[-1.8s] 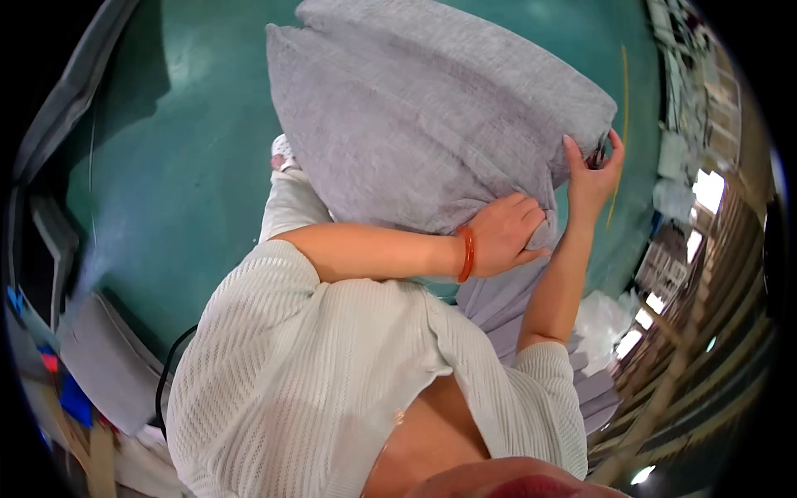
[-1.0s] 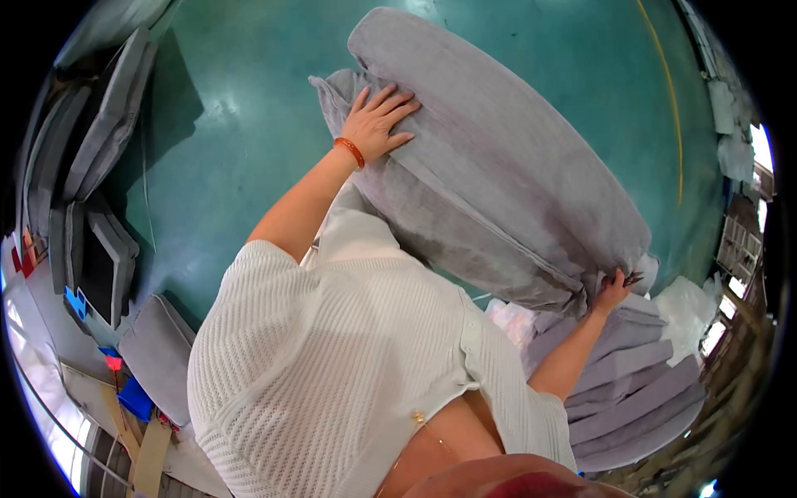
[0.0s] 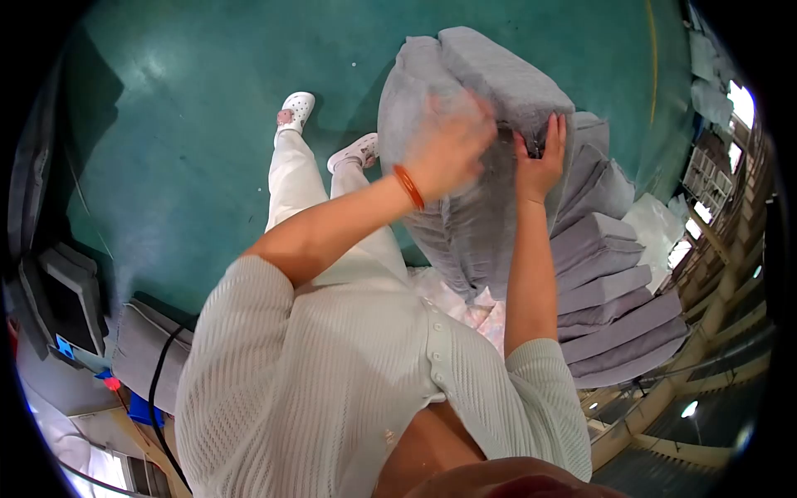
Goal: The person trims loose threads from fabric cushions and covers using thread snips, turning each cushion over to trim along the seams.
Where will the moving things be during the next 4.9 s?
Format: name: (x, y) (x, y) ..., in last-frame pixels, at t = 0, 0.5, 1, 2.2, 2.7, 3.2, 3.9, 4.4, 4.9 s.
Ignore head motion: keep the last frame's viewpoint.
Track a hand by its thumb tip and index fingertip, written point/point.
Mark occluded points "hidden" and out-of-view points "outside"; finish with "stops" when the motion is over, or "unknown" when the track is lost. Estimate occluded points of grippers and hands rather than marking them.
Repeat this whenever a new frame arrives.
grey double-layer seat cushion: (476, 156) (505, 161) (554, 231) (564, 265) (562, 279) (561, 273) stops
black thread snips: (537, 143) (568, 227) (596, 317) (565, 293) (563, 295) (560, 284) stops
left hand: (471, 172)/(488, 144) (489, 218)/(492, 202) (563, 316)/(568, 309) (564, 264)/(571, 259) (560, 279)/(564, 275) stops
right hand: (517, 132)/(553, 114) (558, 212)/(589, 204) (591, 308)/(596, 311) (565, 293)/(560, 290) (564, 295)/(561, 295) (559, 285)/(561, 285) stops

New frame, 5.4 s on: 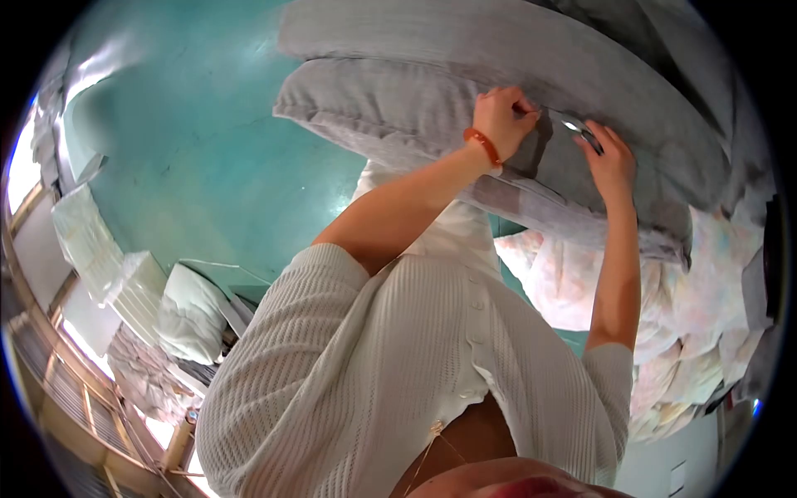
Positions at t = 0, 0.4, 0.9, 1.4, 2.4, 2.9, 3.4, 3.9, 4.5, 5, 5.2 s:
grey double-layer seat cushion: (504, 106) (471, 92) (443, 87) (457, 89) (465, 92) (461, 87) (457, 84) (501, 105) (503, 119) (450, 120) (436, 108)
black thread snips: (584, 136) (567, 145) (463, 90) (477, 93) (454, 84) (455, 82) (459, 87) (494, 170) (533, 212) (468, 197) (431, 171)
left hand: (530, 113)/(523, 109) (264, 169)/(262, 173) (273, 151)/(271, 144) (431, 76)/(433, 64) (424, 73)/(418, 72) (414, 71)/(409, 68) (367, 77)/(362, 79) (246, 151)/(239, 145) (301, 95)/(278, 90) (294, 82)/(299, 93) (299, 88)/(303, 94)
right hand: (580, 139)/(588, 126) (554, 146)/(566, 132) (446, 93)/(468, 89) (464, 95)/(484, 93) (444, 73)/(458, 98) (449, 69)/(457, 97) (449, 73)/(457, 101) (478, 165)/(475, 177) (514, 202)/(513, 209) (443, 189)/(443, 193) (407, 167)/(407, 171)

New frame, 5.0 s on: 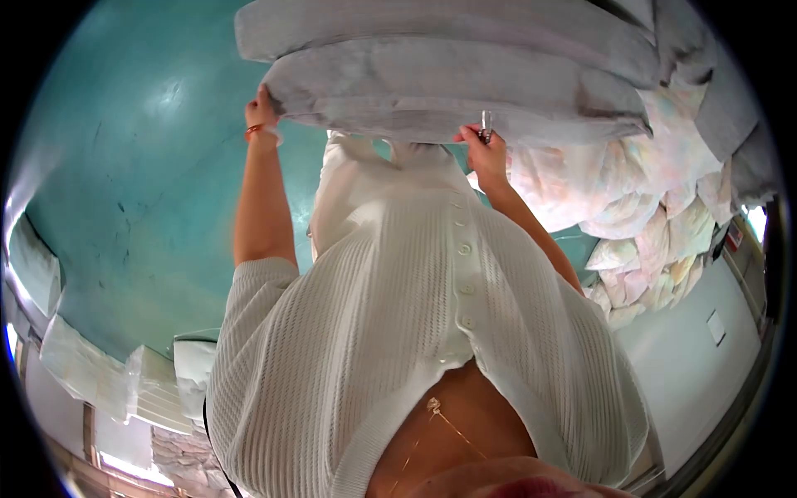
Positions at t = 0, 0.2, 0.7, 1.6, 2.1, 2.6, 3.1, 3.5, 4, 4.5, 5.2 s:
grey double-layer seat cushion: (442, 72) (433, 64) (394, 72) (478, 82) (473, 92) (437, 90) (405, 89) (394, 81) (383, 80) (379, 81) (357, 83)
black thread snips: (486, 128) (453, 115) (455, 141) (535, 177) (547, 170) (467, 108) (374, 75) (361, 82) (371, 79) (375, 80) (345, 97)
left hand: (266, 84)/(267, 97) (274, 87)/(276, 94) (374, 112)/(358, 117) (472, 88)/(461, 89) (449, 77)/(440, 66) (376, 68)/(378, 67) (360, 72)/(363, 73) (361, 75)/(363, 76) (361, 75)/(364, 77) (351, 82)/(354, 82) (319, 112)/(320, 112)
right hand: (464, 128)/(462, 132) (430, 118)/(428, 122) (458, 120)/(449, 128) (535, 163)/(533, 178) (535, 163)/(541, 177) (455, 91)/(450, 113) (365, 68)/(370, 86) (360, 73)/(352, 88) (371, 72)/(365, 85) (373, 72)/(369, 85) (339, 102)/(351, 106)

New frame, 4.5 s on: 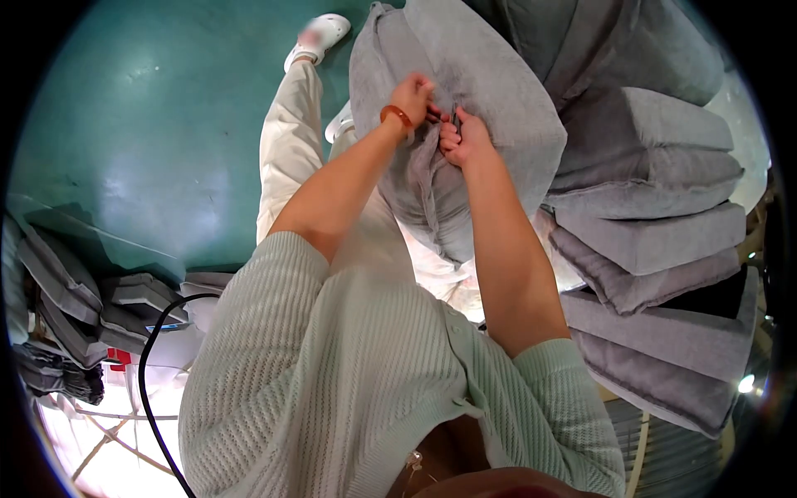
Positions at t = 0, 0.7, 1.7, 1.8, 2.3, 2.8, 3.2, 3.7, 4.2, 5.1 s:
grey double-layer seat cushion: (455, 122) (457, 117) (453, 107) stops
black thread snips: (455, 118) (425, 105) (407, 46) (406, 45) (408, 43) (406, 43) (407, 40) (406, 37) (400, 37) (389, 39)
left hand: (429, 83)/(428, 83) (334, 40)/(332, 39) (409, 37)/(405, 36) (406, 35)/(403, 35) (404, 35)/(402, 34) (396, 25)/(393, 26) (406, 33)/(405, 30) (404, 28)/(403, 28) (404, 28)/(404, 28) (328, 0)/(324, 3)
right hand: (459, 106)/(447, 117) (418, 106)/(414, 115) (413, 45)/(397, 44) (413, 45)/(397, 44) (417, 41)/(399, 43) stops

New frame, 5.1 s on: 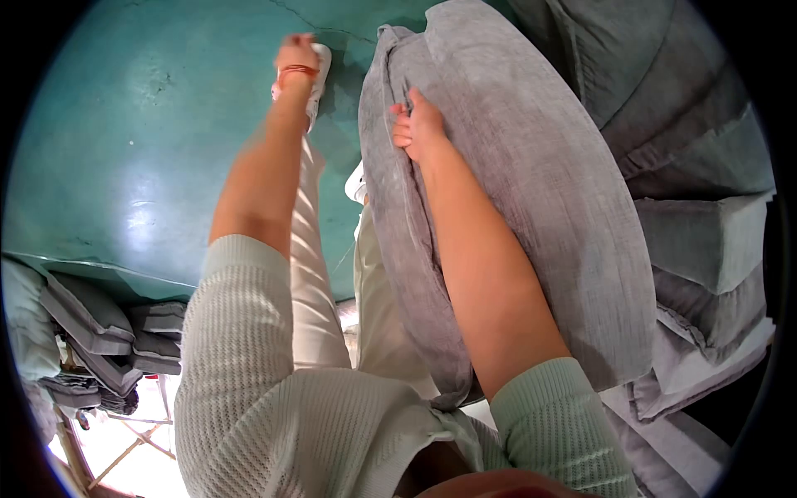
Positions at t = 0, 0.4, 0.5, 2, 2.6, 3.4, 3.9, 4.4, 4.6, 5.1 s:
black thread snips: (407, 100) (444, 111) (445, 110) (448, 90) (449, 95) (442, 85) (423, 92) (453, 118) (455, 117) (451, 108)
left hand: (310, 37)/(307, 39) (414, 77)/(415, 67) (433, 89)/(431, 78) (434, 73)/(427, 74) (440, 81)/(440, 76) (435, 69)/(434, 69) (394, 51)/(393, 50) (450, 96)/(446, 88) (459, 97)/(453, 92) (446, 86)/(439, 89)
right hand: (411, 89)/(396, 111) (454, 106)/(427, 114) (455, 107)/(428, 114) (455, 88)/(436, 96) (454, 94)/(433, 104) (452, 83)/(437, 92) (427, 83)/(414, 106) (465, 113)/(441, 124) (467, 114)/(444, 125) (462, 104)/(439, 116)

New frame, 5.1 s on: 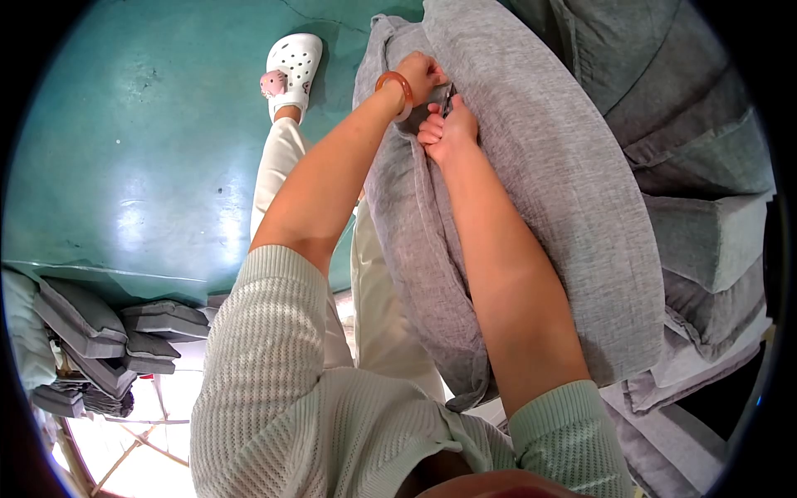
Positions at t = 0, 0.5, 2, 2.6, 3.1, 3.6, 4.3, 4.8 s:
grey double-layer seat cushion: (508, 199) (508, 198) (522, 328) (480, 396) (476, 390) (481, 393) (456, 450) (419, 464)
black thread snips: (448, 101) (447, 104) (486, 373) (444, 435) (432, 423) (444, 424) (437, 466) (481, 456)
left hand: (442, 78)/(435, 81) (402, 54)/(403, 50) (519, 346)/(561, 349) (449, 397)/(480, 399) (439, 398)/(468, 398) (454, 400)/(469, 397) (443, 453)/(463, 454) (463, 488)/(492, 488)
right hand: (459, 97)/(435, 109) (459, 98)/(436, 111) (480, 369)/(481, 371) (442, 433)/(442, 432) (435, 423)/(430, 420) (446, 421)/(443, 422) (438, 462)/(438, 464) (479, 454)/(477, 454)

